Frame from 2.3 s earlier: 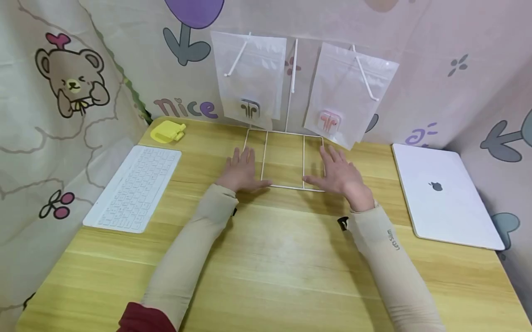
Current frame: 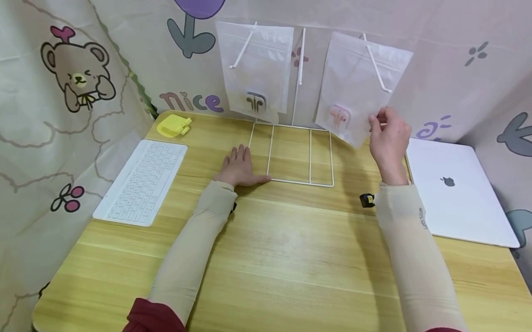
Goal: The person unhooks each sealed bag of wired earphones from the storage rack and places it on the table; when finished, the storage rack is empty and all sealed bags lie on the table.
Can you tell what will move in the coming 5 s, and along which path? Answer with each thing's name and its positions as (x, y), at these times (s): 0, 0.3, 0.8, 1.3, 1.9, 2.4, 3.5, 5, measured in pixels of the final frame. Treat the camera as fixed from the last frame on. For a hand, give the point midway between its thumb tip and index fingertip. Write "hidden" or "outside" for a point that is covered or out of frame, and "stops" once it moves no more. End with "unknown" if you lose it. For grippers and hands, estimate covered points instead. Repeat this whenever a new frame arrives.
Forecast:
sealed bag with pink earphones: (362, 89) (366, 91) (372, 110) (383, 134) (400, 137) (367, 189) (370, 172) (366, 172)
right hand: (372, 113) (377, 117) (387, 138) (407, 162) (419, 178) (403, 193) (395, 174) (370, 119)

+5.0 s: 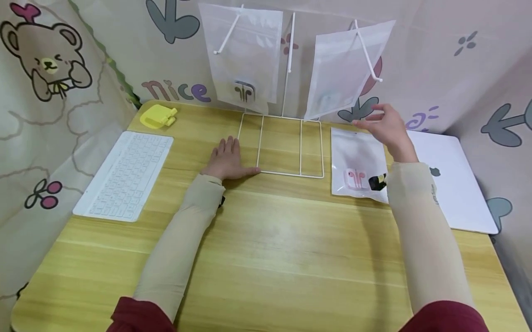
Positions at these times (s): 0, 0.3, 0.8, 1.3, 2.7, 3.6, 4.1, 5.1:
sealed bag with teal earphones: (345, 71) (345, 71) (342, 70) (338, 71) (356, 98) (362, 124) (366, 136) (337, 198)
right hand: (361, 111) (354, 91) (356, 80) (352, 89) (370, 116) (384, 133) (391, 145) (361, 212)

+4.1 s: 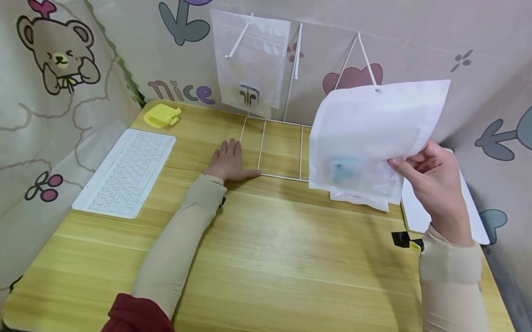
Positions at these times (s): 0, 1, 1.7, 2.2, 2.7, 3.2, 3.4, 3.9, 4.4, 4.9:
sealed bag with teal earphones: (370, 141) (339, 201) (348, 248) (357, 258) (361, 260) stops
right hand: (391, 152) (360, 216) (367, 246) (379, 263) (385, 268) (395, 262) (396, 245) (366, 200) (327, 169) (309, 167)

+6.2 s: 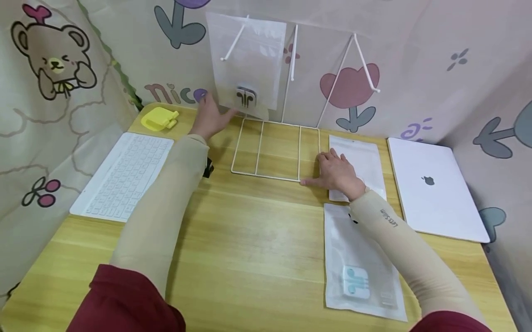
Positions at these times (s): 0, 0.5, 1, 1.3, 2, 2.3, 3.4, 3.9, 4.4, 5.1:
sealed bag with black earphones: (245, 65) (246, 66) (243, 66) (244, 67) (243, 79) (243, 89) (253, 151) (282, 205) (283, 235) (288, 237)
left hand: (216, 97) (220, 81) (215, 79) (219, 79) (223, 98) (225, 105) (229, 179) (255, 217) (258, 236) (261, 236)

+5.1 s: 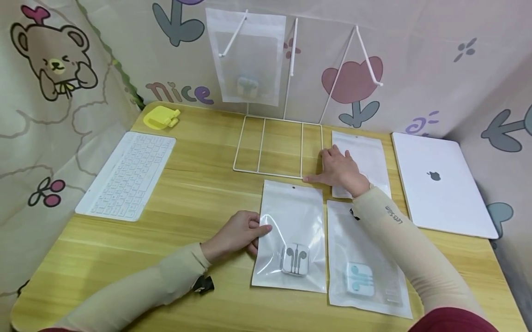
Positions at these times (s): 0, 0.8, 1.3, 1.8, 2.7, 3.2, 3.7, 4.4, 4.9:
sealed bag with teal earphones: (247, 58) (247, 58) (247, 58) (247, 58) (245, 61) (243, 68) (236, 78) (233, 90) (228, 105)
left hand: (263, 234) (249, 216) (239, 149) (209, 88) (222, 79) (216, 78) (214, 88) (209, 102) (202, 120)

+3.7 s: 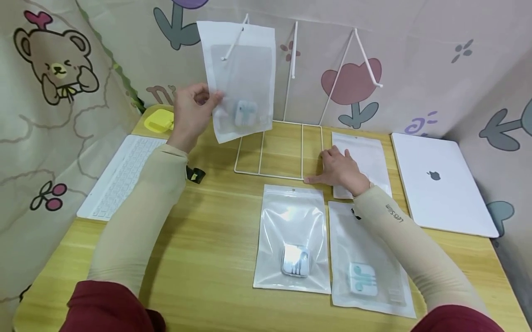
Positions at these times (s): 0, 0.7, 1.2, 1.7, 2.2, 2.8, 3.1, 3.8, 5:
sealed bag with teal earphones: (239, 80) (235, 93) (229, 107) (220, 118) (222, 117) (226, 189) (218, 208) (218, 226) (216, 226)
left hand: (216, 91) (211, 105) (204, 122) (191, 136) (191, 139) (197, 198) (186, 215) (188, 227) (175, 217)

